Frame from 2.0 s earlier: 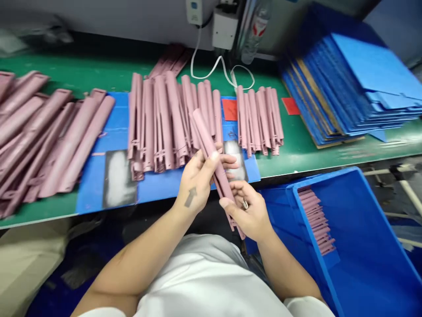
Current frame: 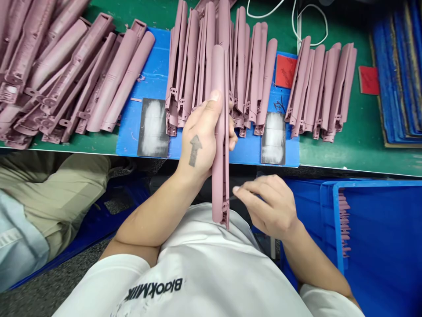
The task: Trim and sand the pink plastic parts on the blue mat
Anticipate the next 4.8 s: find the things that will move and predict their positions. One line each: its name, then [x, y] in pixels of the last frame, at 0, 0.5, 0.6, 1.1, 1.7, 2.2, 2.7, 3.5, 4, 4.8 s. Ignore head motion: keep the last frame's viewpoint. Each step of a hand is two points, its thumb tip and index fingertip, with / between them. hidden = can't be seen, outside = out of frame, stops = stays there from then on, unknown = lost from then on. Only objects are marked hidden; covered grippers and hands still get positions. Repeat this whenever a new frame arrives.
pink hinged plastic shell: [220, 137] [195, 125] [186, 117] [185, 134] [190, 135] [193, 140] [196, 146] [199, 149] [198, 149] [216, 157]
small metal trimming knife: [252, 197] [247, 201] [246, 199] [224, 183] [222, 163] [213, 161] [210, 139] [219, 145] [216, 169] [245, 159]
left hand: [216, 68]/[236, 110] [177, 54]/[213, 93] [158, 50]/[204, 94] [137, 36]/[202, 96] [161, 76]/[199, 87] [165, 73]/[203, 90] [176, 83]/[211, 91] [183, 83]/[217, 96] [182, 79]/[216, 95] [209, 106]/[215, 139]
right hand: [247, 196]/[230, 192] [220, 199]/[227, 197] [217, 197]/[228, 199] [206, 185]/[212, 185] [224, 171]/[215, 167] [219, 163]/[212, 162] [223, 143]/[214, 141] [230, 151]/[220, 150] [225, 169]/[218, 170] [214, 155]/[224, 149]

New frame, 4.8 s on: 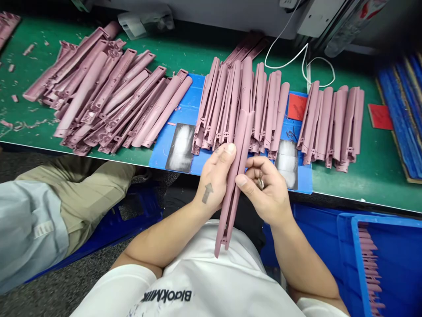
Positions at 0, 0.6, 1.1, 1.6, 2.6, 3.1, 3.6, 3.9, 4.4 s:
pink hinged plastic shell: [236, 179] [225, 191] [215, 202] [211, 206] [210, 201] [291, 103] [355, 125] [359, 128] [370, 140]
small metal trimming knife: [261, 183] [246, 196] [242, 203] [224, 205] [235, 223] [298, 121] [372, 128] hidden hidden
left hand: [236, 140]/[236, 164] [234, 160]/[229, 174] [227, 155]/[214, 164] [223, 157]/[208, 167] [216, 139]/[210, 152] [229, 159]/[232, 148] [257, 191]/[269, 183] [260, 190]/[269, 185] [250, 198]/[257, 193]
right hand: [235, 178]/[242, 172] [225, 191]/[233, 196] [222, 203]/[229, 201] [230, 214]/[219, 206] [213, 227]/[219, 209] [276, 120]/[294, 132] [346, 123]/[350, 137] [355, 136]/[354, 152] [365, 145]/[371, 161]

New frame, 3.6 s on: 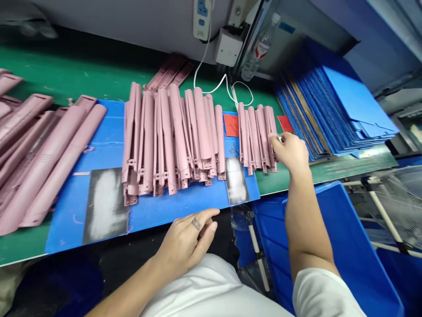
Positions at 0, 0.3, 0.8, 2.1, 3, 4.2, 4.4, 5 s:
pink hinged plastic shell: [272, 138] [275, 136] [282, 148] [93, 240] [111, 240] [124, 234] [117, 238] [107, 232]
small metal trimming knife: [281, 139] hidden hidden [164, 271] [147, 229] [150, 244] [152, 252] outside
left hand: [212, 225]/[220, 214] [215, 222]/[222, 213] [206, 237]/[213, 224] [36, 209]/[106, 204] [70, 204]/[124, 204] [79, 196]/[130, 199] [73, 200]/[130, 203] [58, 190]/[115, 201]
right hand: [266, 137]/[271, 147] [275, 143]/[277, 154] [281, 151]/[286, 163] [128, 293]/[133, 277] [151, 235]/[146, 227] [164, 237]/[143, 244] [166, 247]/[148, 254] [176, 308]/[164, 311]

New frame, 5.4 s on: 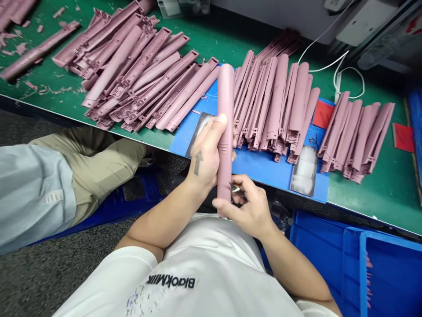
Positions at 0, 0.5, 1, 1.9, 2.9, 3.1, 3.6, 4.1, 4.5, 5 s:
pink hinged plastic shell: [226, 144] [226, 160] [228, 160] [227, 164] [223, 157] [226, 158] [224, 155] [224, 156] [228, 164] [230, 168]
small metal trimming knife: [236, 189] [239, 193] [239, 194] [239, 177] [249, 211] [241, 202] [239, 201] [238, 200] [245, 180] [243, 161]
right hand: [216, 202]/[225, 189] [227, 200]/[218, 198] [229, 199]/[224, 202] [248, 179]/[238, 175] [242, 216]/[237, 206] [226, 211]/[226, 197] [218, 211]/[223, 199] [219, 208]/[222, 198] [248, 185]/[243, 183] [248, 168]/[243, 163]

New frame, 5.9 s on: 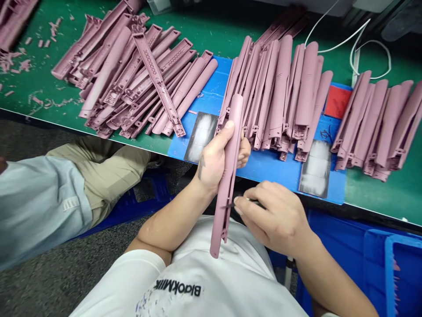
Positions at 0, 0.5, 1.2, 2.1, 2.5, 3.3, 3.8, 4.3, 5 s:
pink hinged plastic shell: [228, 173] [231, 172] [230, 198] [227, 208] [227, 208] [231, 214] stops
small metal trimming knife: [233, 205] [242, 202] [244, 214] [241, 212] [241, 226] [258, 177] [271, 141] [265, 125] [263, 128]
left hand: [231, 112]/[242, 142] [231, 115]/[245, 141] [215, 107]/[244, 127] [221, 117]/[240, 146] [223, 122]/[240, 147] [232, 118]/[247, 144] [237, 114]/[251, 144] [234, 117]/[245, 151] [231, 125]/[244, 155]
right hand: [243, 203]/[237, 203] [229, 201]/[236, 208] [224, 224]/[229, 217] [249, 212]/[242, 216] [248, 226]/[243, 230] [260, 187]/[255, 178] [237, 159]/[248, 130] [235, 139]/[248, 135] [242, 132]/[247, 138]

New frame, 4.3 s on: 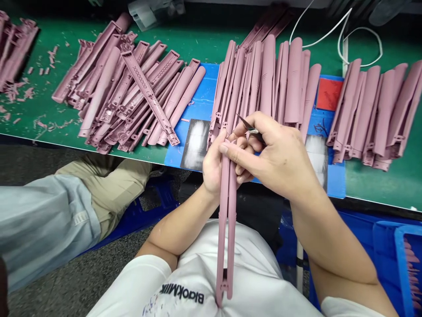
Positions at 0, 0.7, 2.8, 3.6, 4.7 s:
pink hinged plastic shell: [228, 220] [228, 217] [367, 147] outside hidden
small metal trimming knife: [249, 128] [248, 131] [418, 196] [347, 162] [206, 144]
left hand: [221, 122]/[234, 154] [220, 130]/[233, 159] [327, 183]/[338, 172] [227, 145]/[223, 143] [203, 157]/[199, 161]
right hand: [221, 145]/[235, 139] [226, 138]/[234, 143] [405, 176]/[373, 188] [322, 156]/[335, 157] [216, 149]/[208, 142]

